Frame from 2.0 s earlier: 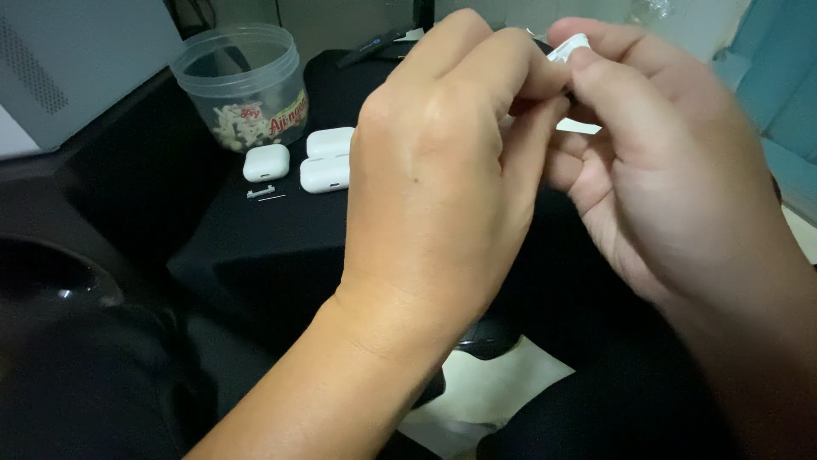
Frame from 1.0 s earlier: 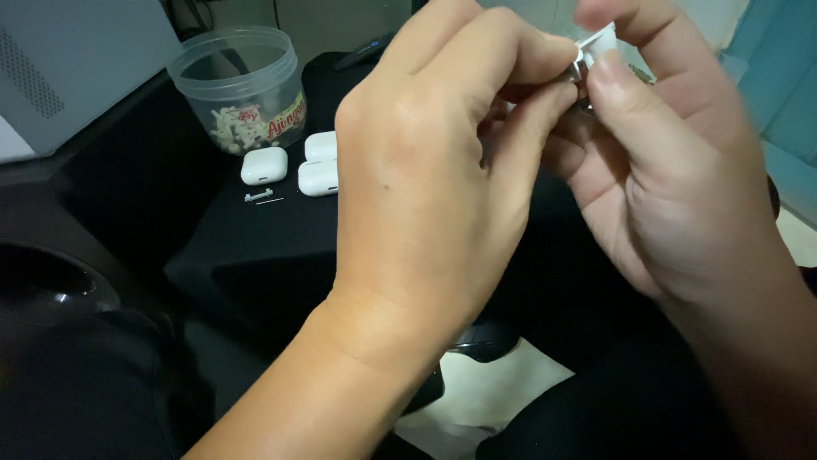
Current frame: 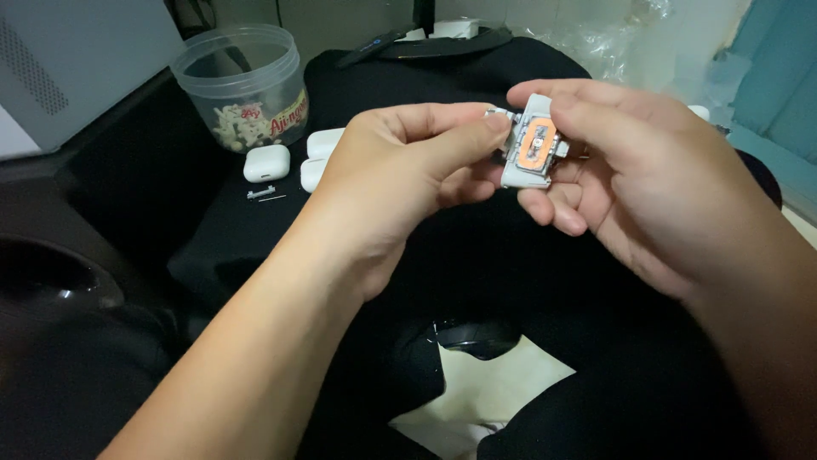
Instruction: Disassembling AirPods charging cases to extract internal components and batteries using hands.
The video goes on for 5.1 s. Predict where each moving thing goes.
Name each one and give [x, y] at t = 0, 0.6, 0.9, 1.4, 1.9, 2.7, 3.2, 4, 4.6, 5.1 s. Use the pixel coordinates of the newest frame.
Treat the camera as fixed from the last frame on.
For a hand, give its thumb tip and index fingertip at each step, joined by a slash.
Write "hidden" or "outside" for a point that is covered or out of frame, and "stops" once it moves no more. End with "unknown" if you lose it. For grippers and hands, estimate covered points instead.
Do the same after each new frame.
inner case assembly with copper coil and metal hinge: [532, 143] [535, 143] [537, 142] [536, 141] [528, 146] [491, 113] [460, 134] [471, 121] [490, 143] [488, 161]
white charging case outer shell: hidden hidden hidden hidden hidden [572, 136] [549, 143] [496, 162] [506, 172] [508, 177]
left hand: [497, 127]/[508, 131] [485, 127]/[510, 133] [480, 131]/[505, 134] [492, 127]/[512, 127] [514, 189]/[523, 126] [469, 112]/[491, 115] [466, 146]/[454, 137] [474, 124]/[473, 125] [489, 162]/[484, 130] [490, 193]/[474, 154]
right hand: [562, 110]/[513, 100] [562, 105]/[504, 104] [558, 102]/[503, 100] [560, 103]/[495, 106] [555, 118]/[506, 96] [567, 152]/[579, 125] [567, 159]/[559, 106] [483, 214]/[489, 115] [491, 219]/[483, 133] [482, 233]/[487, 148]

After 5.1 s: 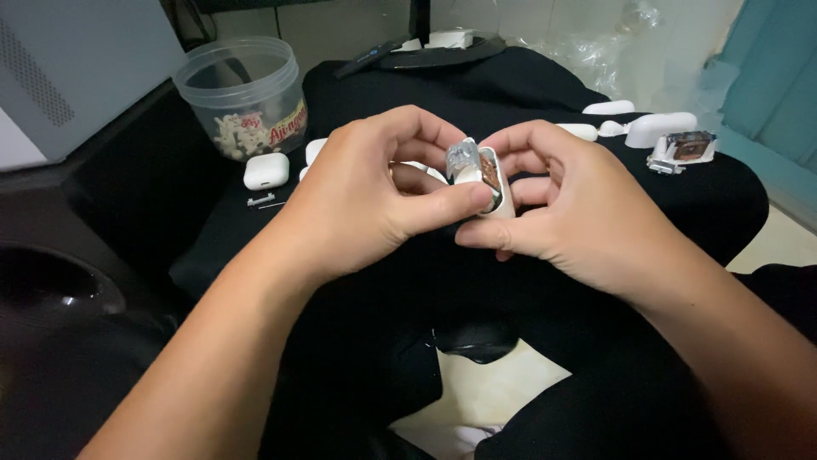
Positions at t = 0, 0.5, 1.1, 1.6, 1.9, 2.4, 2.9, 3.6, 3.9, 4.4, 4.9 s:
inner case assembly with copper coil and metal hinge: [475, 172] [482, 168] [477, 176] [472, 151] [487, 153] [488, 170] [494, 184] [497, 173] [497, 176] [495, 150] [490, 148]
white charging case outer shell: [497, 187] [502, 181] [500, 185] [475, 155] [487, 157] [491, 169] [493, 166] [497, 160] [495, 163] [498, 146] [497, 152]
left hand: [477, 202]/[462, 165] [478, 200]/[477, 159] [474, 225]/[483, 171] [489, 184]/[470, 133] [455, 142]/[469, 127] [460, 166]/[467, 149] [468, 190]/[485, 159] [471, 175]/[484, 154] [469, 179]/[480, 160] [464, 149]/[481, 128] [459, 143]/[482, 148]
right hand: [472, 241]/[476, 159] [474, 229]/[483, 152] [469, 256]/[494, 167] [501, 170]/[453, 137] [505, 183]/[454, 141] [510, 175]/[470, 161] [526, 192]/[491, 163] [522, 178]/[481, 150] [519, 183]/[478, 159] [523, 150]/[483, 144] [515, 159]/[482, 147]

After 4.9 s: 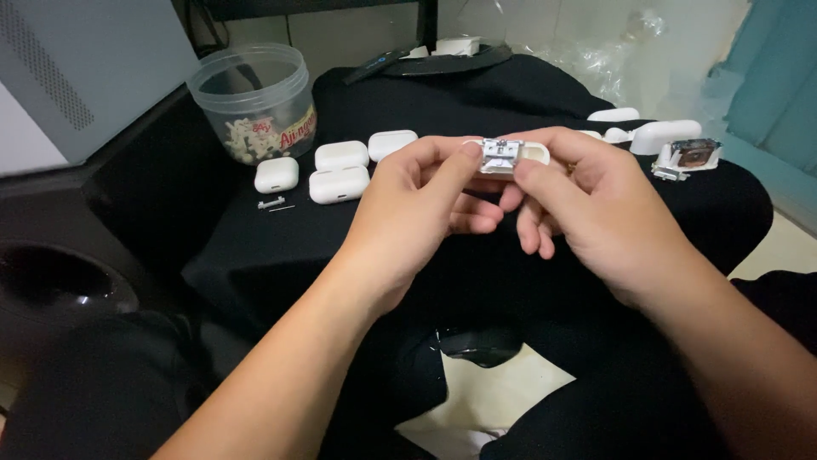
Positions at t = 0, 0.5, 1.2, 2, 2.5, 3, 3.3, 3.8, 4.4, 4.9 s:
inner case assembly with copper coil and metal hinge: [502, 156] [498, 154] [494, 151] [574, 110] [560, 146] [572, 153] [532, 141] [527, 160] [549, 134] [533, 141]
white charging case outer shell: [508, 160] [502, 168] [499, 177] [569, 138] [564, 167] [577, 175] [545, 172] [537, 177] [560, 156] [539, 171]
white molded lid liner: [452, 194] [452, 194] [452, 194] [452, 194] [462, 203] [492, 149] [524, 149] [523, 155] [490, 146] [522, 157]
left hand: [472, 151]/[493, 155] [497, 174]/[499, 148] [446, 116]/[487, 138] [456, 198]/[441, 168] [454, 213]/[457, 198] [474, 154]/[482, 147] [494, 162]/[506, 153] [497, 156]/[494, 147] [512, 155]/[488, 145] [511, 177]/[517, 146]
right hand: [526, 166]/[493, 154] [530, 154]/[506, 170] [532, 148]/[507, 173] [622, 99]/[570, 131] [605, 114]/[557, 129] [600, 101]/[570, 124] [613, 98]/[498, 126] [583, 120]/[486, 130] [596, 119]/[555, 112] [568, 132]/[492, 126]

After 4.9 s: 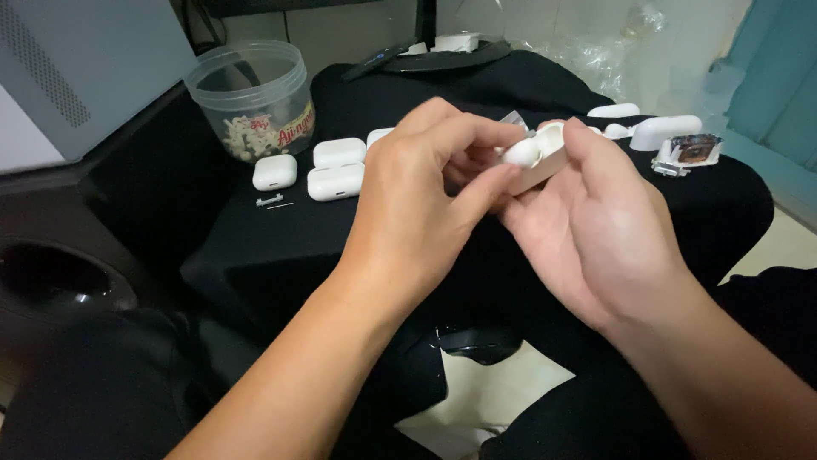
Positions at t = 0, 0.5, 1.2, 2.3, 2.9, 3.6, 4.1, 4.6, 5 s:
inner case assembly with copper coil and metal hinge: [534, 137] [503, 148] [514, 137] hidden [627, 123] hidden hidden hidden hidden
white charging case outer shell: [539, 167] [530, 173] [533, 172] [550, 173] [629, 146] [521, 181] [539, 167] [539, 159] [540, 152]
white molded lid liner: [522, 152] [518, 149] [526, 149] [560, 143] [634, 121] hidden hidden hidden hidden
white case lid cap: [589, 133] [589, 133] [589, 133] hidden hidden [520, 142] [525, 141] [522, 155] [540, 132]
left hand: [510, 174]/[516, 142] [528, 158]/[516, 140] [511, 180]/[497, 109] [486, 131]/[495, 122] [573, 143]/[574, 144] [503, 160]/[500, 151] [493, 146]/[503, 135] [524, 183]/[527, 147] [514, 165]/[521, 133]
right hand: [569, 128]/[492, 121] [550, 131]/[485, 137] [566, 123]/[501, 127] [557, 134]/[544, 136] [681, 114]/[633, 92] [549, 149]/[496, 137] [577, 123]/[518, 115] [558, 127]/[497, 162] [539, 170]/[531, 124]

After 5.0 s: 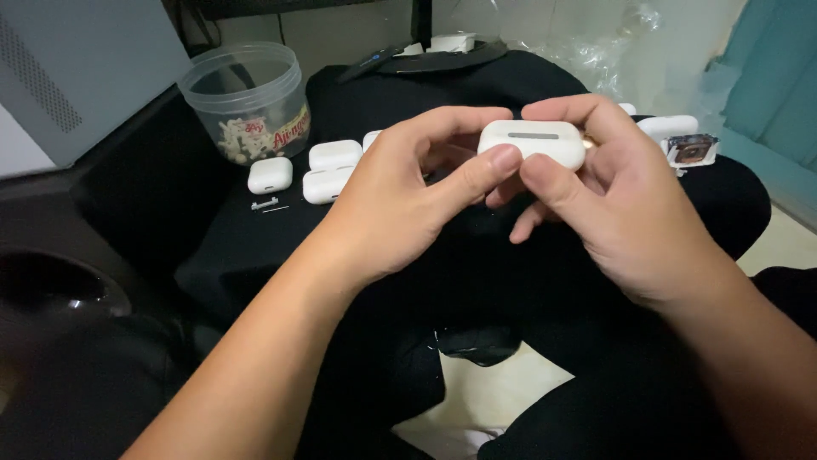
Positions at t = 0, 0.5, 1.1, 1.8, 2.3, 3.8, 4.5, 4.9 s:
white charging case outer shell: [532, 149] [541, 152] [549, 132] [519, 177] [523, 179] [522, 171] [496, 196] [509, 189]
white case lid cap: [532, 129] [539, 134] [549, 120] [507, 145] [514, 137] [514, 146] [491, 149] [504, 146]
left hand: [506, 163]/[514, 130] [514, 166]/[529, 133] [524, 144]/[540, 153] [486, 151]/[504, 147] [491, 159]/[504, 148] [524, 192]/[501, 168] [457, 138]/[477, 149] [467, 130]/[487, 144]
right hand: [531, 167]/[523, 121] [534, 172]/[517, 126] [561, 119]/[518, 136] [534, 145]/[510, 197] [531, 149]/[504, 194] [541, 152]/[513, 137] [512, 212]/[508, 127] [521, 194]/[513, 127]

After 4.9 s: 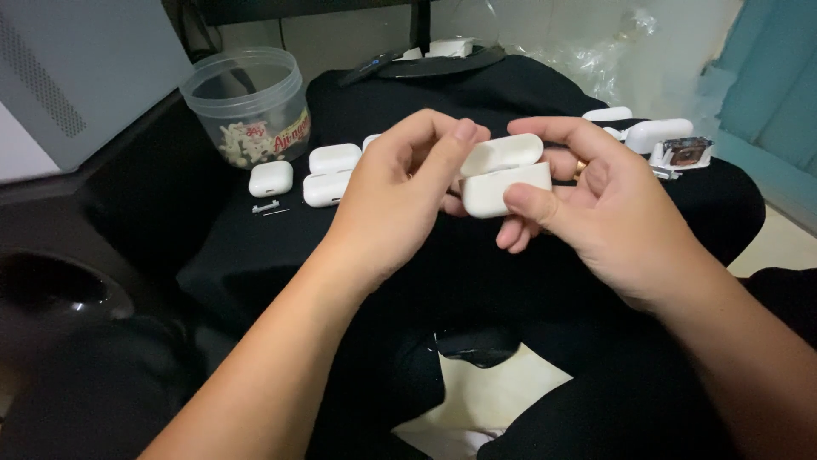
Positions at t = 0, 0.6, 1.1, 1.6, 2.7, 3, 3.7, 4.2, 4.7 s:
white charging case outer shell: [507, 192] [499, 202] [497, 201] [485, 153] [453, 137] [453, 137] [453, 137] [453, 137] hidden
white case lid cap: [502, 149] [493, 172] [491, 155] [484, 131] [451, 124] [451, 124] [451, 124] [451, 124] hidden
white charging case outer shell: [659, 133] [659, 133] [659, 133] [659, 133] [640, 136] [638, 137] [785, 74] [816, 62] [650, 79]
inner case assembly with copper coil: [684, 153] [684, 153] [684, 153] [684, 153] [684, 153] [684, 153] [684, 153] [672, 133] [528, 79]
left hand: [466, 134]/[486, 148] [461, 147]/[475, 156] [467, 139]/[481, 171] [412, 112]/[422, 120] [419, 121]/[425, 140] [431, 131]/[433, 152] [588, 134]/[596, 124] [674, 129]/[633, 131] [497, 86]/[522, 88]
right hand: [519, 197]/[511, 131] [514, 213]/[507, 132] [513, 206]/[503, 127] [488, 150]/[491, 128] [523, 131]/[538, 81] [624, 130]/[683, 112] outside/[793, 47] outside/[805, 52] [699, 75]/[633, 57]

